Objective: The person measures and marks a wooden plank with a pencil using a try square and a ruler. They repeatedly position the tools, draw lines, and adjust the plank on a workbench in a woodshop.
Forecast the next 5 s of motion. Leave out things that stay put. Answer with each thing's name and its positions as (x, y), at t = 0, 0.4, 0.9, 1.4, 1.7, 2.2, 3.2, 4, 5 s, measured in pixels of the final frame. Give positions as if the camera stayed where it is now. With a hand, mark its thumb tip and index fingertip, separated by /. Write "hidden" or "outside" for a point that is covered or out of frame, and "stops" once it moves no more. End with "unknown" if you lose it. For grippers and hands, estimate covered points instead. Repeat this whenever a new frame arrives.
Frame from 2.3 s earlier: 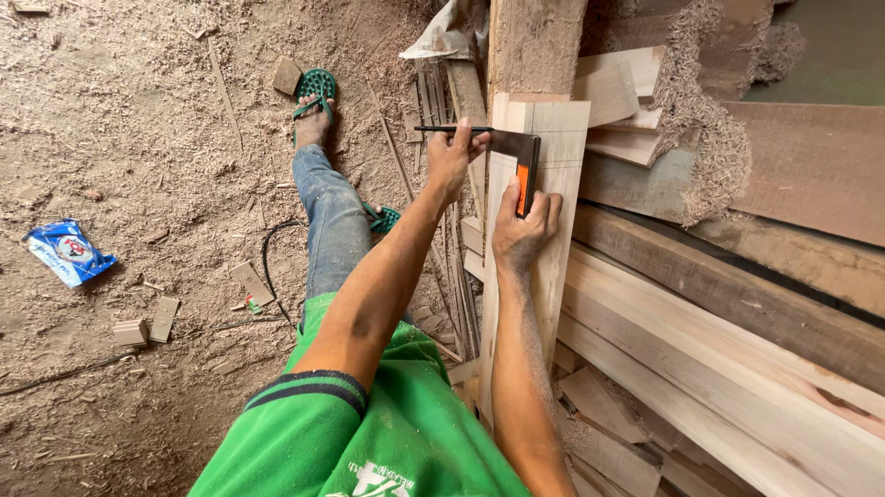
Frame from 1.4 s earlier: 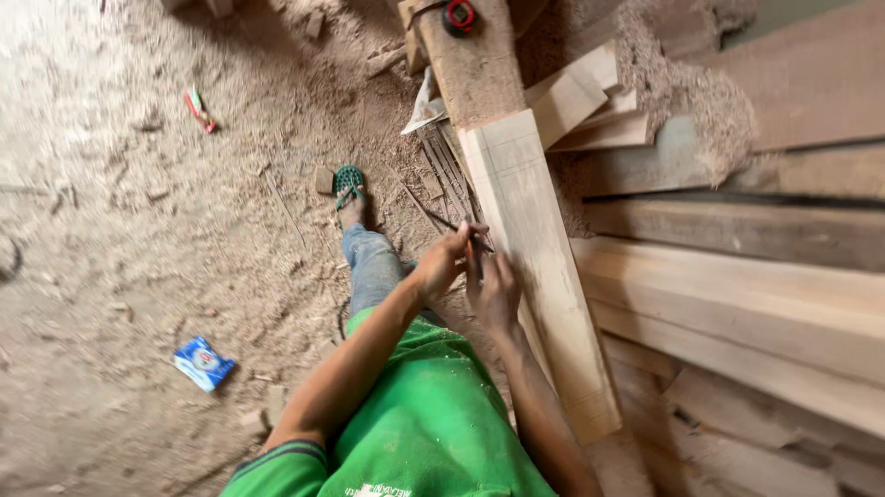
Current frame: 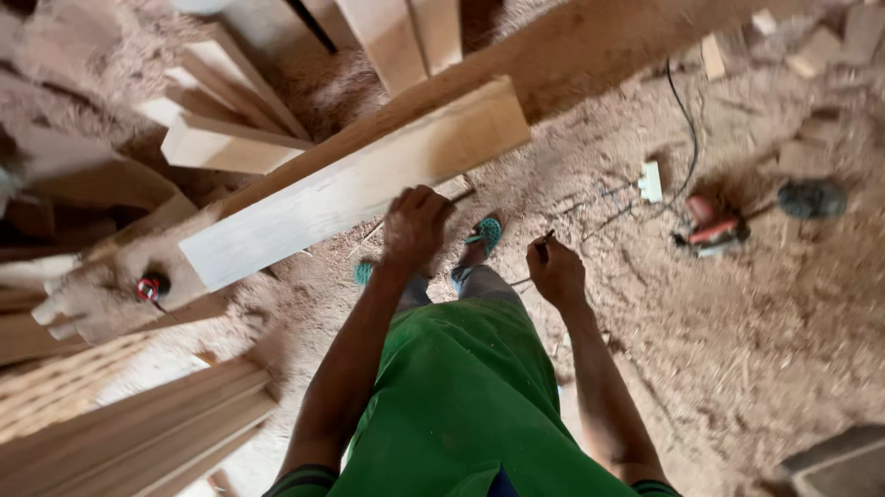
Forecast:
black pencil: (543, 244) (531, 244) (505, 238) (503, 221) (506, 189) (494, 140) (534, 179) (518, 149) (521, 117)
steel try square with orange handle: (456, 197) (427, 162) (452, 131) (456, 119) (460, 112) (460, 111) (470, 104) (473, 106) (471, 97)
left hand: (454, 207)/(449, 206) (423, 168)/(419, 162) (433, 143)/(425, 132) (439, 132)/(433, 118) (443, 125)/(438, 111) (446, 127)/(441, 112) (448, 122)/(446, 107) (449, 123)/(446, 114) (457, 115)/(452, 108)
right hand: (530, 246)/(537, 247) (518, 243)/(524, 248) (491, 237)/(495, 239) (485, 222)/(490, 225) (489, 175)/(478, 177) (492, 125)/(474, 124) (531, 164)/(509, 161) (513, 130)/(492, 128) (513, 101)/(487, 99)

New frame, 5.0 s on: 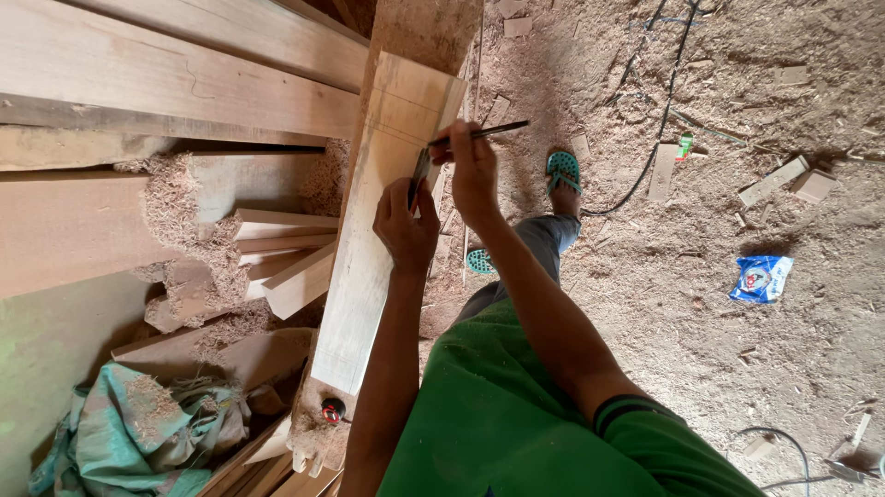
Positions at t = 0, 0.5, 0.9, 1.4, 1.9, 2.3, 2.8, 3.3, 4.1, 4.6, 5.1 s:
black pencil: (480, 133) (541, 151) (532, 148) (489, 120) (482, 111) (516, 198) (508, 217) (477, 262) (479, 288) (466, 291) (484, 284)
steel try square with orange handle: (422, 163) (441, 140) (445, 133) (434, 135) (407, 148) (356, 379) outside (244, 467) (258, 439) stops
pale plank with pencil lines: (371, 228) (371, 228) (371, 228) (371, 228) (371, 228) (371, 228) (371, 228) (371, 228) (371, 228) (371, 228) (332, 338)
left hand: (423, 183)/(414, 183) (429, 166)/(419, 160) (432, 162)/(419, 157) (431, 159)/(419, 155) (419, 162)/(411, 161) (393, 284)/(387, 281) (370, 469)/(373, 474) (331, 404)/(324, 410) (382, 384)/(389, 384) (351, 423)/(360, 416) (386, 322)/(350, 305)
right hand: (462, 128)/(443, 143) (529, 141)/(506, 152) (515, 140)/(495, 151) (478, 107)/(462, 120) (467, 105)/(451, 117) (517, 185)/(505, 196) (491, 216)/(491, 228) (467, 267)/(478, 277) (472, 300)/(485, 297) (460, 302)/(472, 302) (477, 298)/(487, 299)

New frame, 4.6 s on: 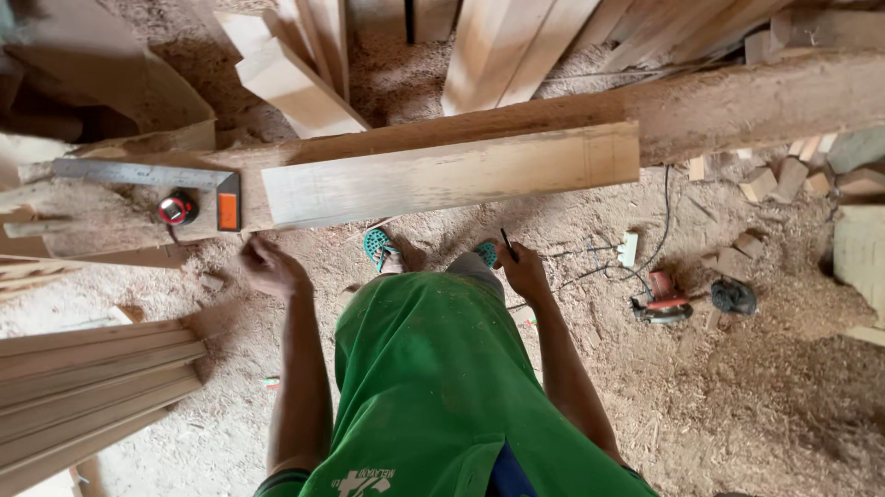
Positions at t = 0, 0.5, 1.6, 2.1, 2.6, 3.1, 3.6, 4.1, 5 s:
black pencil: (509, 246) (527, 255) (563, 184) (514, 186) (479, 161) (544, 238) (550, 204) (472, 185) (350, 126)
pale plank with pencil lines: (454, 174) (428, 168) (415, 110) (429, 111) (434, 111) (437, 163) (430, 171) (472, 170) (255, 196)
left hand: (252, 237)/(263, 240) (440, 201)/(444, 157) (430, 124)/(418, 59) (442, 136)/(426, 66) (451, 125)/(430, 64) (428, 152)/(431, 143) (445, 195)/(433, 137) (304, 217)/(285, 210) (134, 286)/(72, 239)
right hand: (499, 248)/(497, 257) (516, 259)/(510, 265) (551, 184)/(545, 200) (489, 174)/(483, 168) (456, 148)/(453, 139) (525, 232)/(521, 232) (533, 196)/(528, 193) (445, 210)/(452, 171) (355, 151)/(323, 102)

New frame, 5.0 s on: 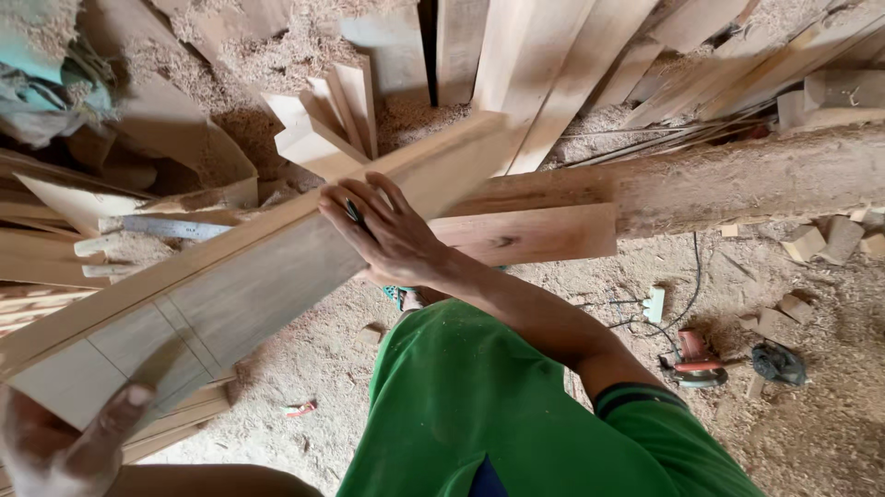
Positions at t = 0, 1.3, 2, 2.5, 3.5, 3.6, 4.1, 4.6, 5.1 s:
black pencil: (358, 218) (626, 230) (546, 208) (514, 166) (469, 246) (458, 248) (368, 270) (397, 208) hidden
steel try square with orange handle: (180, 229) (180, 229) (180, 229) (180, 229) (191, 227) (190, 229) (196, 299) (275, 227) (295, 173)
pale plank with pencil lines: (270, 262) (468, 71) stops
pinkish plank with a knot: (477, 239) (464, 227) (470, 245) (453, 202) (464, 229) stops
left hand: (136, 378)/(92, 331) (463, 147)/(450, 131) (469, 242)/(472, 206) (456, 218)/(432, 177) (297, 233)/(287, 226) (296, 234)/(287, 224) (306, 255)/(307, 257) (403, 237)/(402, 227) (400, 190)/(394, 176)
right hand: (363, 237)/(334, 202) (575, 254)/(632, 196) (531, 255)/(529, 217) (508, 229)/(500, 161) (457, 252)/(451, 228) (446, 250)/(440, 227) (369, 258)/(371, 257) (388, 211)/(390, 205) (416, 199)/(406, 188)

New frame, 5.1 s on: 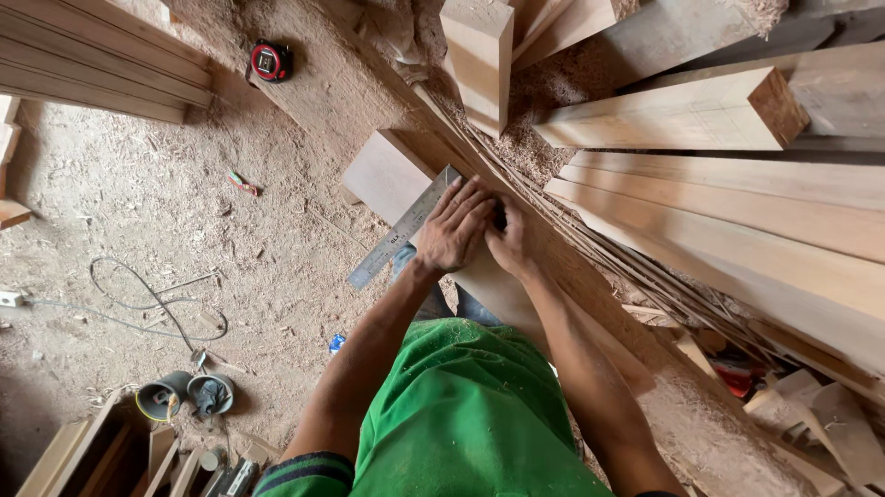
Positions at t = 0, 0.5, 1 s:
right hand: (485, 217)/(486, 195) (487, 216)/(485, 184) (526, 165)/(516, 168)

